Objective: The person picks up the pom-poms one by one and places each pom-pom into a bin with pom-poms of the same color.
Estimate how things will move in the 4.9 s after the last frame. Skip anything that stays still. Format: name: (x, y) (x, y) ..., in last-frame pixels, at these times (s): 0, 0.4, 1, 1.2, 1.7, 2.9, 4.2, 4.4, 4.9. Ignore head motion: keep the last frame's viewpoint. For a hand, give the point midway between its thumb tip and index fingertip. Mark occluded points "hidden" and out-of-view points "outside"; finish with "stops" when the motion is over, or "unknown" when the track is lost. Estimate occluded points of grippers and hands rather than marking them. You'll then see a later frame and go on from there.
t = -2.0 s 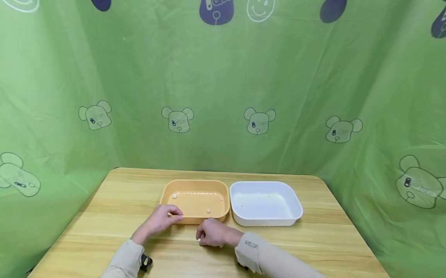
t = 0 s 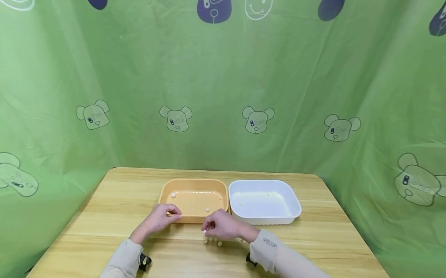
small white pom-pom: (205, 232) (207, 226) (210, 218) (210, 215) (209, 210) (206, 199) (202, 193) stops
right hand: (215, 231) (218, 226) (220, 217) (221, 214) (219, 209) (217, 199) (214, 193) stops

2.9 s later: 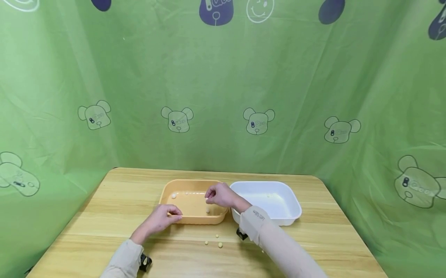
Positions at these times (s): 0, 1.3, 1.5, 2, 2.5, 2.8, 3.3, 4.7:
left hand: (194, 216) (194, 216) (194, 216) (194, 216) (194, 216) (195, 215) (203, 215) (219, 243)
right hand: (217, 200) (214, 194) (214, 192) (214, 193) (222, 196) (234, 196) (258, 202) (280, 218)

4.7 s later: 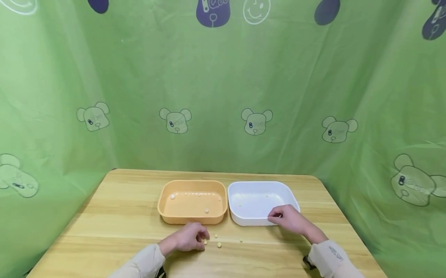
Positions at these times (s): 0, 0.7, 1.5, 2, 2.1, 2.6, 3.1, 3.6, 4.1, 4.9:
small yellow pom-pom: (205, 242) (206, 243) (213, 242) (218, 231) (220, 229) (224, 212) (230, 202) (234, 200) (238, 199) (239, 194)
left hand: (218, 243) (217, 243) (224, 243) (230, 231) (231, 228) (236, 211) (242, 201) (245, 200) (249, 199) (251, 194)

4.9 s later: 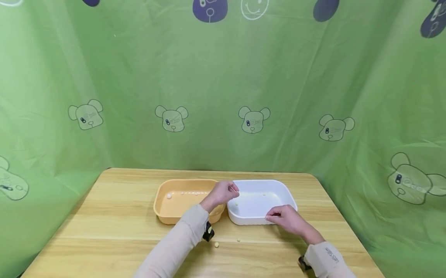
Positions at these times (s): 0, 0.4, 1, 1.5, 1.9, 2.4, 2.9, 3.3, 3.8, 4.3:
small yellow pom-pom: (237, 193) (237, 193) (241, 205) stops
left hand: (249, 193) (249, 193) (240, 193) (229, 206) (225, 220) (224, 231) (223, 233) (225, 235) (224, 237) (221, 238)

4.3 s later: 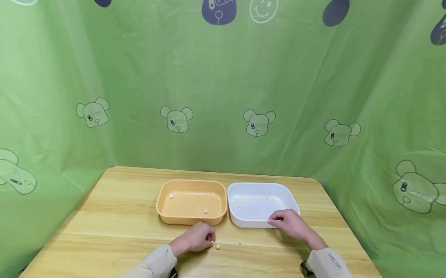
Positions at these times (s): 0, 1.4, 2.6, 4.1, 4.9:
small yellow pom-pom: (212, 242) (221, 229) (234, 217) (244, 206) (248, 203)
left hand: (223, 241) (232, 229) (246, 216) (255, 205) (258, 203)

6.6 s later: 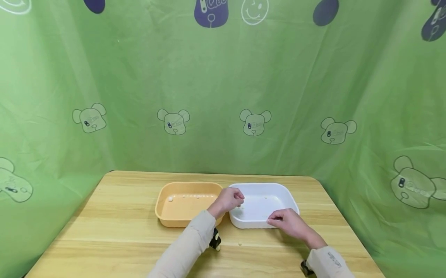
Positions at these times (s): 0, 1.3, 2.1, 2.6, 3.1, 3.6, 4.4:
larger yellow pom-pom: (218, 249) (218, 249) (218, 249) (218, 247) (220, 248) (227, 245) (233, 235)
left hand: (254, 200) (232, 241) (229, 245) (228, 245) (232, 248) (238, 245) (245, 235)

